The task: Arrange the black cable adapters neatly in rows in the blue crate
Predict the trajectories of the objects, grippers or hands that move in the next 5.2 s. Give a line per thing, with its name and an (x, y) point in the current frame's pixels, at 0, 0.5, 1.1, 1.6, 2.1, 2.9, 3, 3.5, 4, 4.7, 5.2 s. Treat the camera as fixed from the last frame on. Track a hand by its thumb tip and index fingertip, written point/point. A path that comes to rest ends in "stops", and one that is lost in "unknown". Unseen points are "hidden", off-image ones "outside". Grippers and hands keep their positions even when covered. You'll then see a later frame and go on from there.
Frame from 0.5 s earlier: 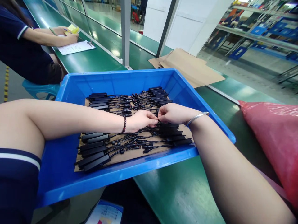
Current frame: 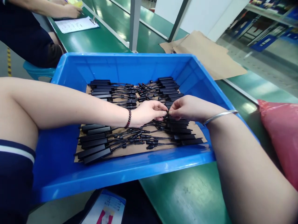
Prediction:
black cable adapter: (174, 119) (175, 115) (176, 117) (175, 113) (175, 120) (177, 117) stops
left hand: (167, 114)/(167, 112) (156, 128)/(158, 127) (149, 139)/(150, 138) (168, 117)/(167, 112) (168, 115)/(166, 115) (170, 115)/(169, 114) (170, 117)/(169, 114) (147, 108)/(147, 111) (145, 115)/(144, 112) (152, 121)/(149, 120) (151, 150)/(156, 142)
right hand: (173, 114)/(175, 117) (174, 109)/(176, 111) (175, 108)/(174, 108) (172, 106)/(171, 107) (170, 114)/(170, 115) (177, 103)/(178, 107) (178, 100)/(178, 104) (177, 94)/(178, 97) outside (212, 157)/(211, 157) (209, 155)/(209, 154)

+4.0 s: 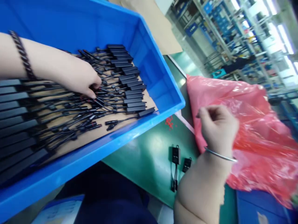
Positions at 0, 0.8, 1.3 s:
left hand: (96, 96)/(94, 92) (104, 100)/(100, 100) (110, 132)/(115, 123)
right hand: (201, 111)/(201, 112) (162, 121)/(162, 121) (160, 120)/(160, 119)

